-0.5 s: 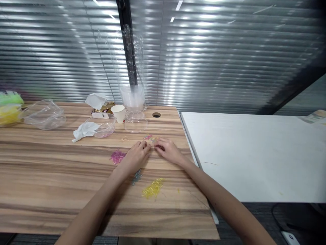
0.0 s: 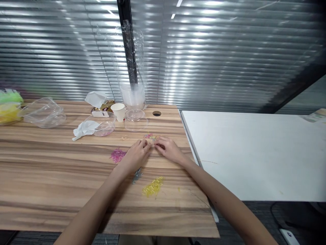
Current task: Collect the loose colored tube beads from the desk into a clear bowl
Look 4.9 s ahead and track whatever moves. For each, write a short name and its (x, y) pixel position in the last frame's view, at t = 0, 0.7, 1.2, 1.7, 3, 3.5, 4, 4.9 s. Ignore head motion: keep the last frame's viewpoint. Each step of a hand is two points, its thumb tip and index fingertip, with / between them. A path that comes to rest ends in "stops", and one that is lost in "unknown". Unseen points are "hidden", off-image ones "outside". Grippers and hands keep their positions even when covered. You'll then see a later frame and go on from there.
right hand: (156, 146)/(153, 146) (157, 145)/(152, 143) (158, 145)/(151, 144) (162, 142)/(157, 144) (164, 145)/(156, 149) (164, 146)/(155, 148) (163, 148)/(155, 150) (161, 149)/(154, 150)

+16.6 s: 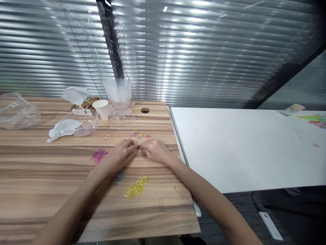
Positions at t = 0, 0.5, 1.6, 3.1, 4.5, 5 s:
left hand: (137, 152)/(142, 149) (136, 153)/(142, 149) (137, 152)/(142, 149) (137, 152)/(142, 150) (105, 134)/(106, 135) (133, 145)/(133, 138)
right hand: (147, 149)/(142, 152) (147, 149)/(142, 151) (146, 149)/(138, 149) (146, 149)/(138, 149) (158, 138)/(150, 139) (151, 142)/(144, 144)

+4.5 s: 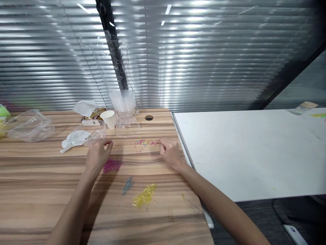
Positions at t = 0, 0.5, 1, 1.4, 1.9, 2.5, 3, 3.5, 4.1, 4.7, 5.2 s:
left hand: (113, 143)/(114, 143) (139, 152)/(139, 146) (143, 151)/(144, 150) (142, 151)/(144, 152) (126, 156)/(128, 159) (128, 152)/(130, 154) (141, 157)/(146, 156) (144, 156)/(149, 158) (116, 146)/(118, 149) (121, 150)/(124, 152) (117, 145)/(120, 146)
right hand: (163, 144)/(155, 146) (157, 149)/(150, 151) (155, 150)/(149, 152) (155, 150)/(149, 152) (157, 149)/(150, 151) (150, 153)/(149, 154) (150, 151)/(149, 155) (151, 150)/(149, 153) stops

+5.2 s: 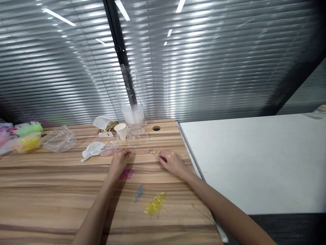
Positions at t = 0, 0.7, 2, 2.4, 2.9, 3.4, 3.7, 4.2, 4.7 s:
pile of mixed-color tube beads: (152, 152) (158, 152) (154, 156) stops
left hand: (129, 154)/(132, 154) (156, 160)/(156, 150) (147, 170)/(151, 158) (146, 171)/(150, 160) (145, 170)/(148, 159) (144, 170)/(145, 159) (151, 180)/(154, 169) (147, 172)/(150, 161) (154, 179)/(157, 170)
right hand: (161, 157)/(159, 159) (158, 159)/(157, 149) (159, 178)/(153, 162) (158, 177)/(151, 162) (158, 175)/(151, 160) (157, 174)/(149, 160) (159, 169)/(152, 157) (159, 166)/(154, 156) (164, 163)/(154, 156)

